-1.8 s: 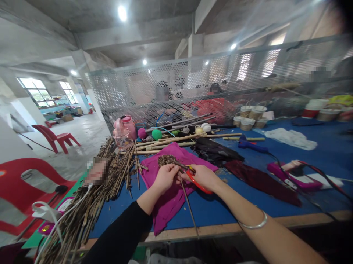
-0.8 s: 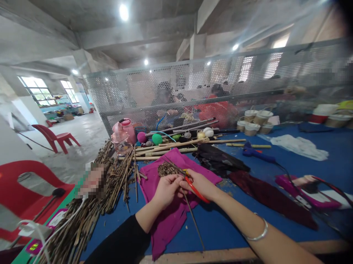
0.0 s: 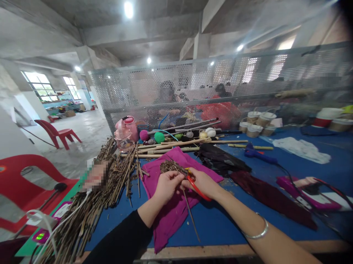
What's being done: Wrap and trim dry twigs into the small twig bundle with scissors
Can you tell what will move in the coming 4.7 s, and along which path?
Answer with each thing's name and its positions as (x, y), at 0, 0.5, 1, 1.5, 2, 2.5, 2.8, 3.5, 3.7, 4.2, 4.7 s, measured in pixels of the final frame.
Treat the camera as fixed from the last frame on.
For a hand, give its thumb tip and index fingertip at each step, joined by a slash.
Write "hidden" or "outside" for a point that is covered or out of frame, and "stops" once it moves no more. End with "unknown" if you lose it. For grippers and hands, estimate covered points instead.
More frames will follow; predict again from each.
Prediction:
red-handled scissors: (190, 180) (189, 180) (190, 178) (189, 179) (189, 178) (190, 180) (193, 176) (194, 174) (194, 173) (191, 177) (190, 179)
thin dry twig: (189, 208) (189, 206) (189, 207) (192, 205) (190, 205) (190, 206) (190, 202) (191, 199) (191, 197) (194, 202) (194, 204)
left hand: (184, 175)/(184, 181) (184, 174)/(183, 180) (185, 174)/(183, 180) (185, 174)/(182, 180) (183, 172)/(183, 180) (180, 171)/(181, 179) (158, 182)/(159, 183) (155, 186)/(158, 186) (171, 169)/(173, 169) (187, 173)/(185, 178) (187, 176)/(187, 183)
right hand: (183, 183)/(186, 177) (182, 182)/(185, 179) (183, 182)/(185, 176) (181, 181)/(184, 178) (183, 182)/(187, 178) (182, 180)/(186, 180) (184, 176)/(191, 178) (187, 174)/(195, 176) (186, 174)/(193, 176) (183, 179)/(188, 180) (181, 182)/(183, 177)

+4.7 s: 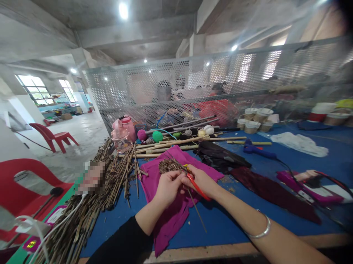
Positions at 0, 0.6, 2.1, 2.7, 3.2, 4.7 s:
right hand: (181, 181)/(183, 175) (181, 181)/(183, 176) (181, 182)/(182, 173) (182, 176)/(189, 179) (181, 180)/(181, 175) (180, 179)/(184, 178)

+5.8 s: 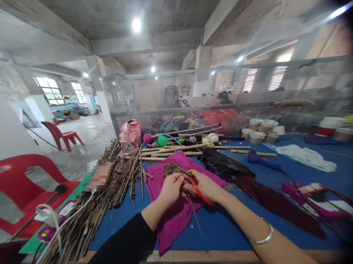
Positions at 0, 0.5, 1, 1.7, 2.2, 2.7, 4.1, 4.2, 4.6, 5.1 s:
thin dry twig: (192, 205) (191, 205) (190, 203) (189, 202) (190, 202) (190, 202) (189, 202) (189, 201) (188, 200) (188, 199)

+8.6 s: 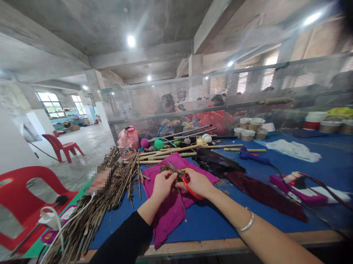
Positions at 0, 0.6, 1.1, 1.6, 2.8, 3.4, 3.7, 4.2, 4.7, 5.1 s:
thin dry twig: (181, 197) (180, 193) (180, 193) (180, 193) (181, 192) (181, 192) (181, 192) (180, 191) (179, 189) (179, 188)

